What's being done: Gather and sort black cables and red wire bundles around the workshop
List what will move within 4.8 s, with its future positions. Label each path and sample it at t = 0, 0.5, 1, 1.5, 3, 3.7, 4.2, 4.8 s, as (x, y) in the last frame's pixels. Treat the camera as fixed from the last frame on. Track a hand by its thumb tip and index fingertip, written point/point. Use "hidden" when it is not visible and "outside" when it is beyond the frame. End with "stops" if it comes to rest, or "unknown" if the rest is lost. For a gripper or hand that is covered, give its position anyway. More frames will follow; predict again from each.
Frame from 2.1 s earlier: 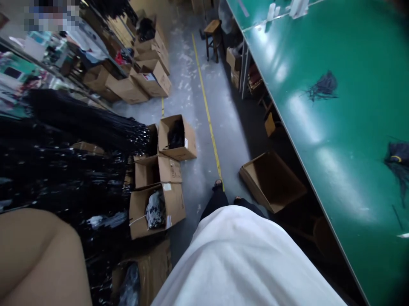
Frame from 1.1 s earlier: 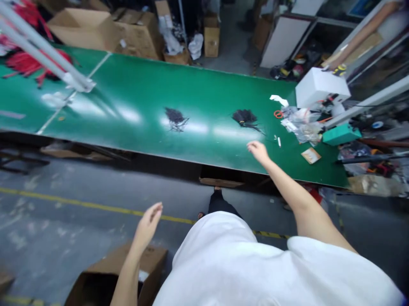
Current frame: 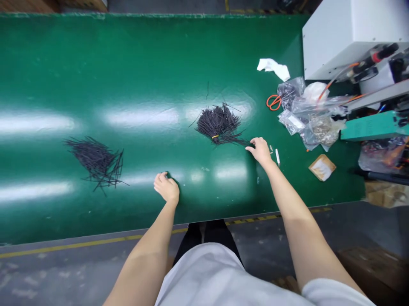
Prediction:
thick bundle of black cable ties: (218, 123) (218, 123) (218, 123) (211, 126) (198, 147) (191, 152) (181, 156) (182, 161)
yellow rubber band: (215, 137) (215, 137) (215, 137) hidden hidden (208, 159) (198, 161) (198, 172)
left hand: (167, 179)/(166, 173) (168, 180)/(167, 173) (169, 181)/(168, 175) (170, 180)/(170, 175) (209, 153)/(204, 140) (187, 145)/(191, 139) (172, 147)/(179, 143) (179, 152)/(182, 148)
right hand: (248, 145)/(249, 144) (257, 154)/(250, 151) (239, 102)/(239, 106) (202, 133)/(217, 119) (199, 151)/(200, 145) (199, 162)/(200, 141) (209, 165)/(208, 152) (194, 164)/(192, 162)

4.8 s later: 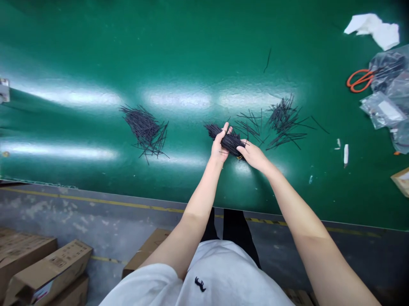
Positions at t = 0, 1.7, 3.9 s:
yellow rubber band: (240, 156) (258, 151) (258, 151)
right hand: (237, 146)/(233, 144) (227, 155)/(236, 130) (199, 157)/(196, 138)

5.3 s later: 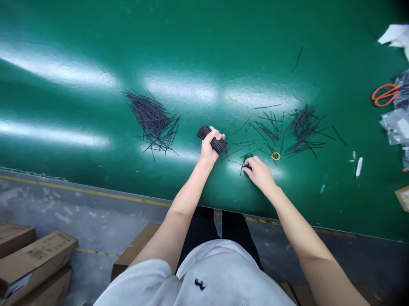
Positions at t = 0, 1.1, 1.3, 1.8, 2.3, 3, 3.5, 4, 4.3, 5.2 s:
thick bundle of black cable ties: (212, 139) (210, 168) (205, 177) (200, 182) (206, 184) (199, 181) (192, 184) (183, 182) (196, 187) (218, 168)
left hand: (215, 126)/(212, 133) (216, 159)/(215, 155) (212, 169)/(211, 169) (205, 176)/(204, 175) (211, 180)/(213, 175) (207, 175)/(206, 173) (197, 171)/(194, 178) (190, 171)/(185, 175) (204, 178)/(200, 180) (224, 160)/(223, 160)
right hand: (244, 165)/(246, 165) (225, 159)/(223, 154) (213, 178)/(211, 174) (233, 156)/(235, 150) (225, 158)/(225, 157) (211, 176)/(217, 178) (206, 185)/(203, 176) (245, 166)/(250, 152) (239, 148)/(250, 123) (226, 163)/(223, 162)

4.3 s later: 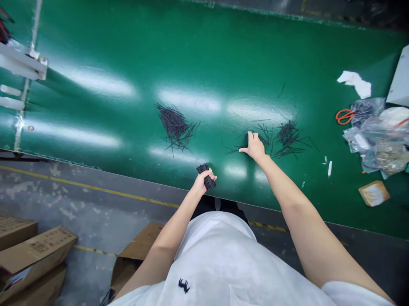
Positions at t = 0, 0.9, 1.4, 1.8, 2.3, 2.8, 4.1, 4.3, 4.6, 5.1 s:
thick bundle of black cable ties: (206, 176) (223, 164) (223, 158) (225, 159) (205, 161) (211, 162) (215, 162) stops
small bunch of black cable ties: (288, 135) (288, 135) (288, 135) (288, 135) (288, 135) (288, 135) (288, 135) (285, 132) (274, 129) (268, 137)
left hand: (213, 169)/(209, 171) (228, 157)/(227, 158) (230, 156)/(226, 147) (231, 157)/(226, 151) (210, 155)/(207, 153) (218, 160)/(216, 156) (221, 160)/(219, 157) stops
right hand: (240, 150)/(248, 132) (230, 160)/(227, 160) (230, 164)/(234, 150) (222, 164)/(230, 143) (223, 154)/(222, 155) (220, 164)/(219, 166) unknown

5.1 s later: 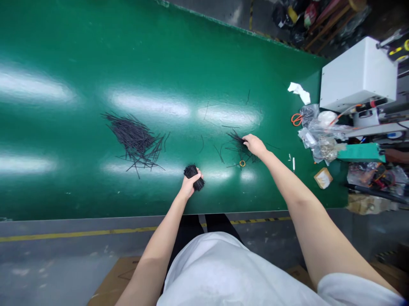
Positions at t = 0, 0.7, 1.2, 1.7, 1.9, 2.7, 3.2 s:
yellow rubber band: (242, 163) (244, 162) (246, 162) (235, 155) (236, 154) (227, 165) (225, 163)
small bunch of black cable ties: (242, 143) (235, 158) (247, 145) (242, 135) (252, 135) (219, 155) (210, 161)
right hand: (245, 142)/(243, 140) (239, 160)/(237, 158) (243, 146)/(242, 146) (237, 132)/(238, 138) (249, 129)/(246, 137) (209, 152)/(212, 157) (201, 159)/(205, 160)

